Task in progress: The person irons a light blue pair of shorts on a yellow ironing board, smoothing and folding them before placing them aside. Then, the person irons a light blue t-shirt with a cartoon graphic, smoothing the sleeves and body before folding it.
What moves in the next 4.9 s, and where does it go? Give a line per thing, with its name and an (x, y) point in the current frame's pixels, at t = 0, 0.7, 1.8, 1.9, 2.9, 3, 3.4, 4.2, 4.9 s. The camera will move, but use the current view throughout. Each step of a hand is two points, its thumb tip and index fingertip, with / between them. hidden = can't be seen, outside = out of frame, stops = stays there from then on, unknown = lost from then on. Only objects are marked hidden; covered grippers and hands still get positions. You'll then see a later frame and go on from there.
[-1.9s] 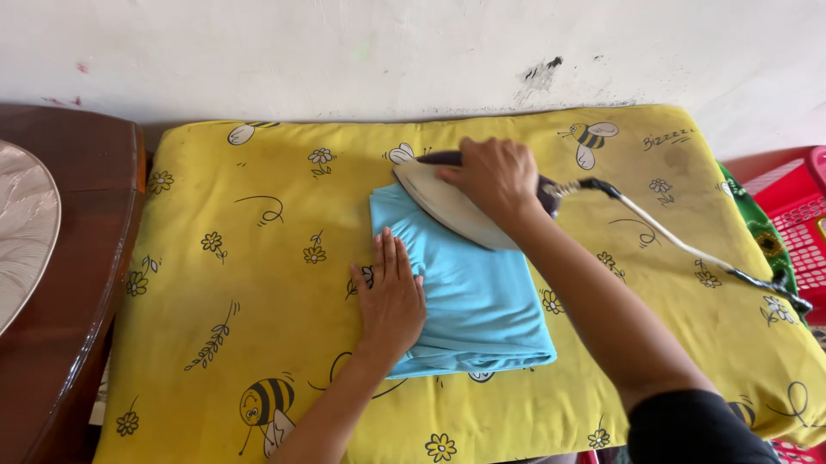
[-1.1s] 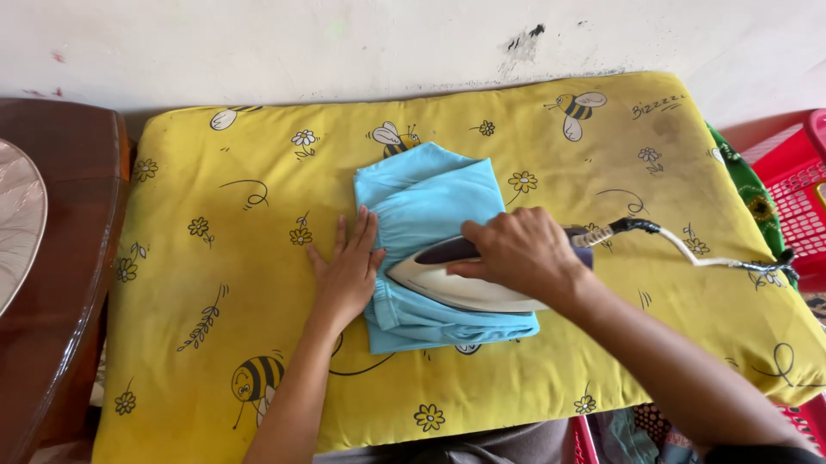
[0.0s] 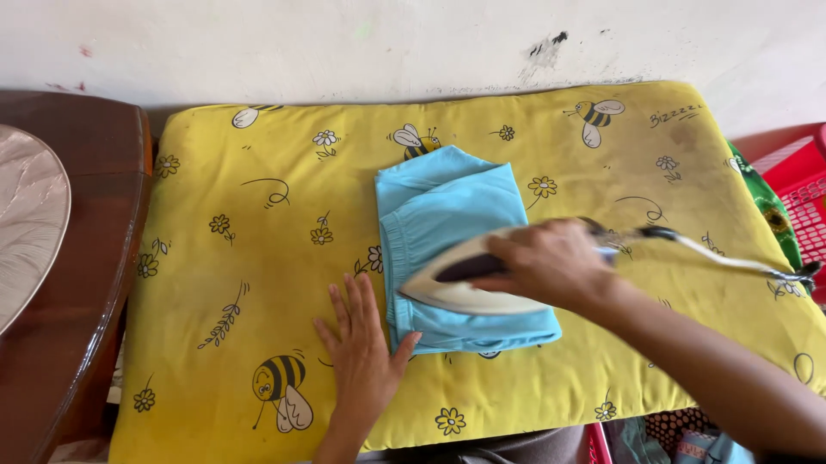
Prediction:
cream and purple clothes iron: (503, 273) (553, 292) (660, 153) stops
light blue shorts: (462, 251) (462, 251) (320, 287) (316, 287) outside outside outside (80, 275) (80, 275)
light blue cartoon t-shirt: hidden hidden hidden hidden hidden hidden hidden outside (663, 368)
left hand: (420, 330)/(362, 279) (413, 330)/(362, 283) (324, 394)/(260, 362) (317, 389)/(251, 363) outside (2, 365)/outside (30, 380)/outside (238, 307)/(195, 288) (234, 315)/(196, 294)
right hand: (473, 279)/(505, 252) (526, 277)/(559, 258) (422, 239)/(448, 235) (407, 247)/(434, 240) (124, 157)/(119, 139) (165, 171)/(163, 155) (533, 213)/(530, 201) (600, 407)/(650, 393) unknown

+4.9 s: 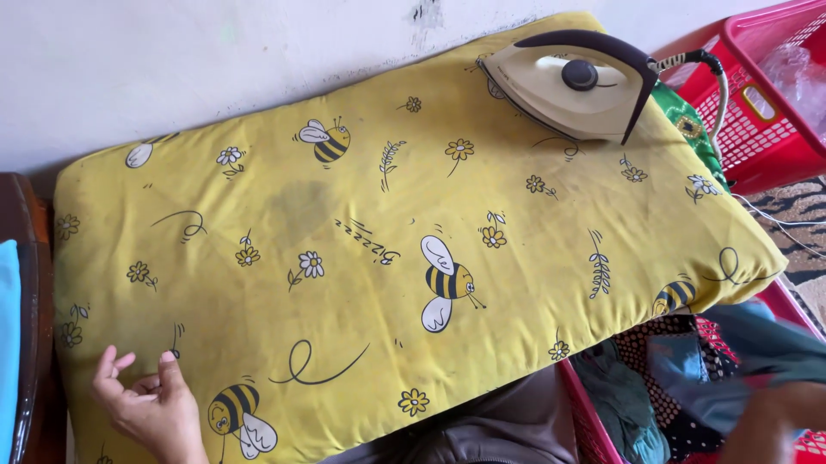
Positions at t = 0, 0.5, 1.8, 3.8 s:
light blue cartoon t-shirt: (594, 300) (425, 180) (391, 338) (347, 232)
left hand: (165, 360)/(113, 351) (160, 363)/(102, 359) (289, 329)/(263, 307) outside

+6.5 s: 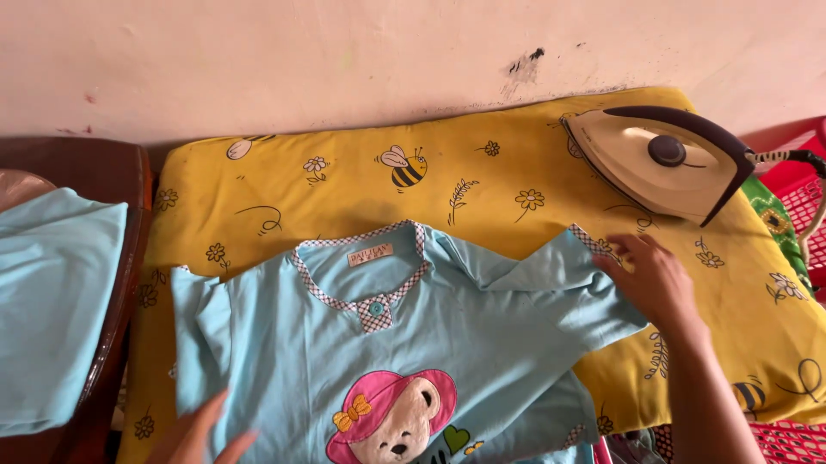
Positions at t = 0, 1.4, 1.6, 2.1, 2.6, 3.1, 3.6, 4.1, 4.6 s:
cream and purple clothes iron: (662, 161) (662, 161) (662, 161) (662, 161) (662, 161) (672, 159) (587, 260) (572, 249) (492, 189)
light blue cartoon t-shirt: (387, 361) (385, 339) (382, 333) (383, 334) (377, 333) (377, 333) (373, 339) stops
left hand: (274, 408)/(258, 359) (467, 221)/(476, 217) (553, 322)/(565, 329) (473, 195)/(462, 198) (471, 195)/(459, 195) (482, 189)/(454, 200) (465, 193)/(452, 191) (453, 192)/(445, 183) (430, 185)/(425, 173)
right hand: (595, 255)/(608, 240) (570, 182)/(589, 184) (569, 179)/(587, 180) (574, 178)/(588, 181) (512, 239)/(522, 197) (643, 137)/(640, 108) (562, 240)/(540, 212) (549, 248)/(531, 216) (475, 180)/(461, 156)

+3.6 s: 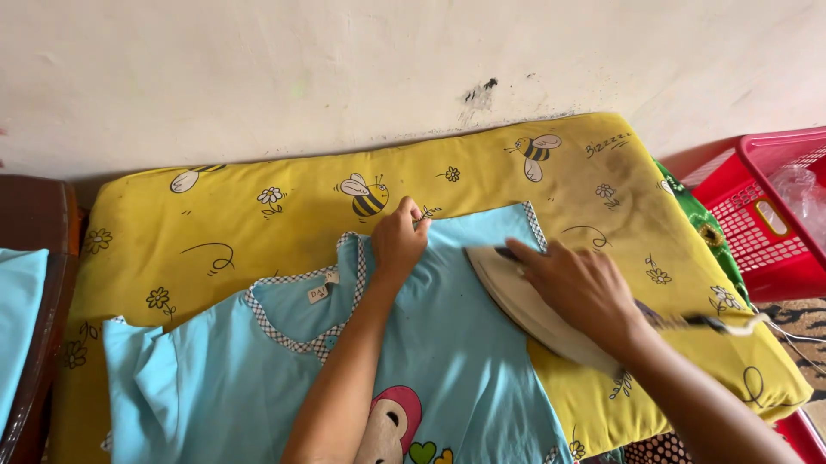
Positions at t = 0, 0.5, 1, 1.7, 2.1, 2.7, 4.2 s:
cream and purple clothes iron: (555, 307) (550, 300) (464, 234) (466, 231) (551, 322) (551, 251) (540, 269)
left hand: (430, 219)/(417, 217) (418, 218)/(409, 209) (394, 213)/(388, 201) (399, 201)/(402, 188) (458, 227)/(456, 214) (480, 252)/(460, 214) (470, 240)/(447, 211)
right hand: (527, 266)/(505, 239) (515, 275)/(496, 243) (439, 207)/(424, 184) (438, 194)/(425, 171) (522, 278)/(508, 245) (536, 208)/(534, 186) (517, 237)/(505, 208)

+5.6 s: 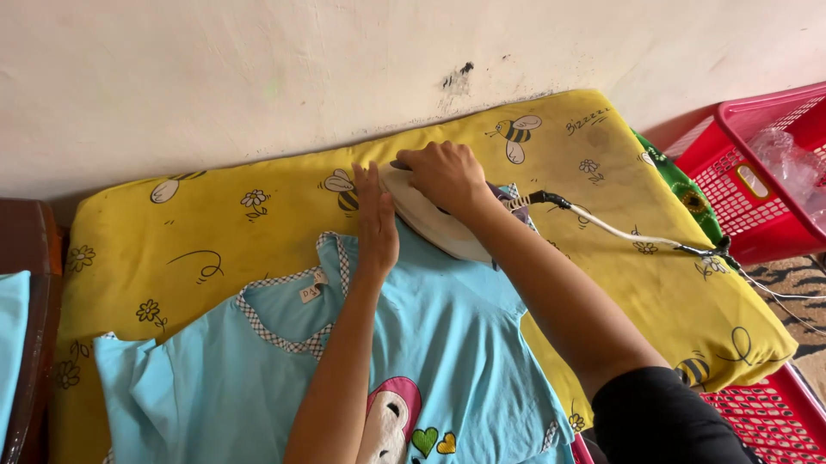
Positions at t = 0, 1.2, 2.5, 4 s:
cream and purple clothes iron: (445, 213) (574, 310) (552, 170) (572, 154)
light blue cartoon t-shirt: (336, 367) (336, 367) (336, 367) (521, 334)
left hand: (386, 194)/(373, 161) (398, 201)/(386, 169) (394, 201)/(385, 170) (286, 254)/(269, 261)
right hand: (416, 183)/(403, 162) (537, 282)/(519, 252) (528, 145)/(513, 117) (422, 211)/(441, 214)

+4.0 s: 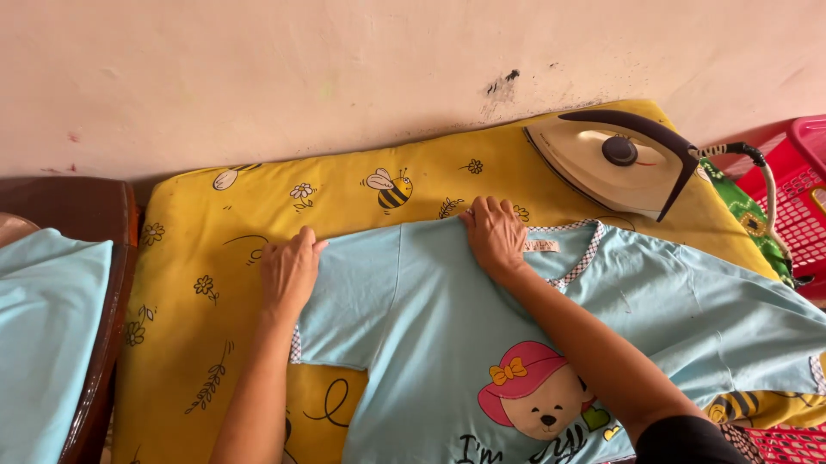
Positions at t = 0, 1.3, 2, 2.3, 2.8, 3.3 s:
cream and purple clothes iron: (614, 162) (435, 288) (389, 300) (330, 247) (380, 297) (406, 315)
light blue cartoon t-shirt: (549, 342) (515, 343) (508, 344) (511, 345) (508, 345) (501, 349)
left hand: (325, 244)/(309, 249) (272, 247)/(262, 234) (267, 252)/(246, 239) (299, 320)/(282, 344) (290, 350)/(270, 332) (285, 351)/(259, 333)
right hand: (457, 212)/(476, 216) (414, 289)/(436, 259) (351, 304)/(377, 274) (281, 247)/(309, 221) (341, 304)/(366, 275) (373, 336)/(390, 296)

